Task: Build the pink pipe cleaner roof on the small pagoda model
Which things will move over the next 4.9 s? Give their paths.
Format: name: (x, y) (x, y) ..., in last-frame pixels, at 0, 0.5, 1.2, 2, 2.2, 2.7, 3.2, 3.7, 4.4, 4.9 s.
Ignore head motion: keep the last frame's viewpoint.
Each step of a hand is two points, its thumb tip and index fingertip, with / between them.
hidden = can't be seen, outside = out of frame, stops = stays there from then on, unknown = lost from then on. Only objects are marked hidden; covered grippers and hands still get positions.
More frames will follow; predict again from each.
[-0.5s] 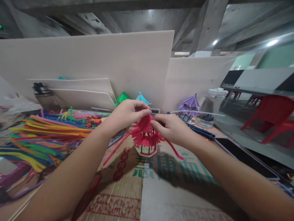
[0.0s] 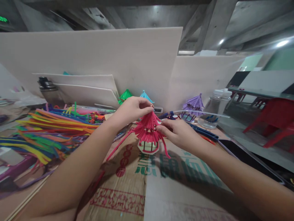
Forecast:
pink pagoda model: (149, 131) (149, 131) (148, 130) (148, 131) (149, 131) (148, 131) (149, 132) (155, 135) (159, 137) (159, 137)
short pink pipe cleaner: (164, 144) (155, 146) (154, 145) (154, 143) (155, 143) (157, 144) (156, 141) (168, 144) (168, 150) (169, 150)
left hand: (153, 109)/(153, 111) (154, 110)/(153, 111) (154, 108)/(154, 111) (151, 110)/(156, 113) (150, 109)/(155, 113) (149, 110)/(154, 113) (155, 108)/(153, 110) (160, 109)/(158, 113) (162, 112)/(162, 116) (163, 112)/(163, 116)
right hand: (156, 126)/(163, 134) (154, 136)/(158, 144) (153, 136)/(158, 145) (153, 135)/(158, 143) (154, 134)/(157, 141) (156, 134)/(160, 141) (163, 124)/(164, 128) (168, 121)/(165, 121) (170, 120)/(162, 118) (170, 120)/(162, 117)

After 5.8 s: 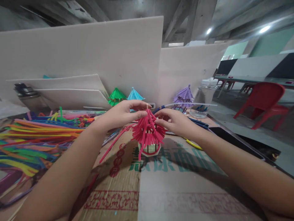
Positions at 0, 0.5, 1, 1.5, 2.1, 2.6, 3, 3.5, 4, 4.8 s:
pink pagoda model: (149, 131) (149, 132) (149, 132) (148, 133) (147, 134) (144, 129) (143, 129) (145, 129) (146, 129) (143, 131)
short pink pipe cleaner: (142, 144) (141, 144) (141, 144) (147, 148) (156, 146) (160, 135) (157, 136) (158, 138) (137, 141) (153, 144)
left hand: (149, 113)/(150, 110) (150, 108)/(149, 112) (149, 109)/(149, 112) (154, 111)/(154, 113) (149, 107)/(148, 111) (146, 106)/(144, 110) (146, 106)/(144, 110) (146, 105)/(145, 109) (147, 107)/(146, 109) (148, 107)/(149, 109)
right hand: (155, 121)/(153, 120) (155, 121)/(153, 120) (154, 120)/(153, 120) (155, 123)/(158, 127) (159, 115)/(160, 119) (157, 123)/(161, 129) (157, 128)/(157, 131) (157, 126)/(159, 129) (147, 139)/(157, 140) (151, 132)/(156, 134)

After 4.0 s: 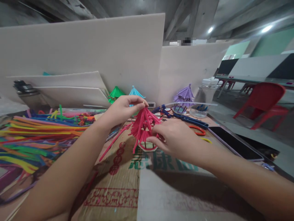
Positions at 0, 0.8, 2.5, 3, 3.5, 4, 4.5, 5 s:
pink pagoda model: (146, 128) (143, 130) hidden (145, 124) (142, 121) (144, 124) (146, 126) (146, 126)
short pink pipe cleaner: (137, 139) (153, 142) hidden (151, 136) (144, 133) (146, 138) (148, 142) (147, 142)
yellow-handled scissors: (202, 139) (202, 139) (185, 138) (186, 138) (186, 138) (187, 137) (183, 141) (183, 142)
right hand: (147, 138)/(157, 139) (151, 131)/(156, 133) (189, 140)/(183, 136) unknown

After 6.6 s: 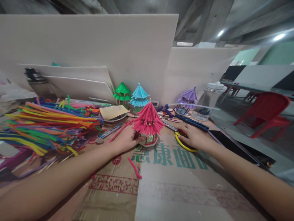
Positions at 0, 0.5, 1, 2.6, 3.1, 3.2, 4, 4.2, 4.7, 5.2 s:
pink pagoda model: (148, 123) (148, 123) (147, 124) (147, 124) (147, 124) (147, 124) (147, 124) (147, 124) (147, 124) (139, 116)
short pink pipe cleaner: (135, 168) (134, 167) (148, 136) (158, 108) (169, 122) (165, 134) stops
long pink pipe cleaner: (119, 131) (119, 131) (119, 131) (119, 131) (119, 131) (126, 123) (134, 74) (207, 88) (209, 93) (197, 94)
right hand: (178, 135)/(177, 130) (137, 179)/(145, 167) (155, 138)/(156, 140) (170, 113)/(160, 109) (175, 119)/(178, 126) (174, 120)/(174, 126) (173, 112)/(170, 115) (176, 101)/(165, 104) (217, 72)/(205, 92) (190, 86)/(179, 89)

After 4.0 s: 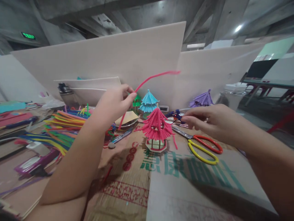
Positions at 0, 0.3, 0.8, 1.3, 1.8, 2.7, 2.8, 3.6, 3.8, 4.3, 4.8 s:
pink pagoda model: (157, 130) (157, 130) (157, 130) (148, 123) (146, 125) (158, 131) stops
long pink pipe cleaner: (142, 83) (220, 95) (224, 99) (210, 100) (207, 109) (195, 126) (197, 127) (209, 131) (211, 131) (218, 134) (211, 121)
left hand: (137, 97)/(135, 102) (178, 129)/(175, 132) (155, 103)/(153, 102) (148, 97)/(145, 102) (149, 100)/(146, 104) (161, 102)/(161, 101) (162, 104)/(159, 103) (163, 108)/(159, 111) (159, 107)/(155, 110) (158, 107)/(158, 106) (147, 95)/(145, 98)
right hand: (184, 119)/(181, 121) (186, 109)/(175, 111) (233, 75)/(220, 97) (201, 91)/(190, 95) (190, 102)/(185, 108) (176, 115)/(182, 126) (177, 115)/(181, 126) (180, 117)/(175, 120) (182, 117)/(177, 121) (184, 113)/(180, 120) (186, 113)/(180, 118)

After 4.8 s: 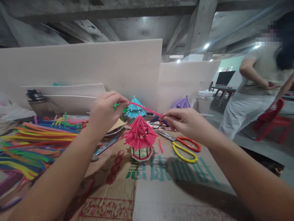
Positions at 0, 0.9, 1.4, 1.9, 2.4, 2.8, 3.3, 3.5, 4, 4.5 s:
long pink pipe cleaner: (181, 125) (214, 76) (192, 122) (168, 171) (170, 171) (163, 176) (159, 178) (176, 171) (177, 167) (177, 166)
left hand: (129, 103)/(128, 105) (133, 109)/(131, 110) (142, 115)/(142, 118) (144, 114)/(142, 119) (145, 115)/(143, 117) (148, 119)/(146, 123) (144, 114)/(144, 113) (146, 116)/(145, 119) (138, 111)/(137, 114) (140, 114)/(139, 117)
right hand: (164, 119)/(160, 123) (273, 55)/(246, 68) unknown

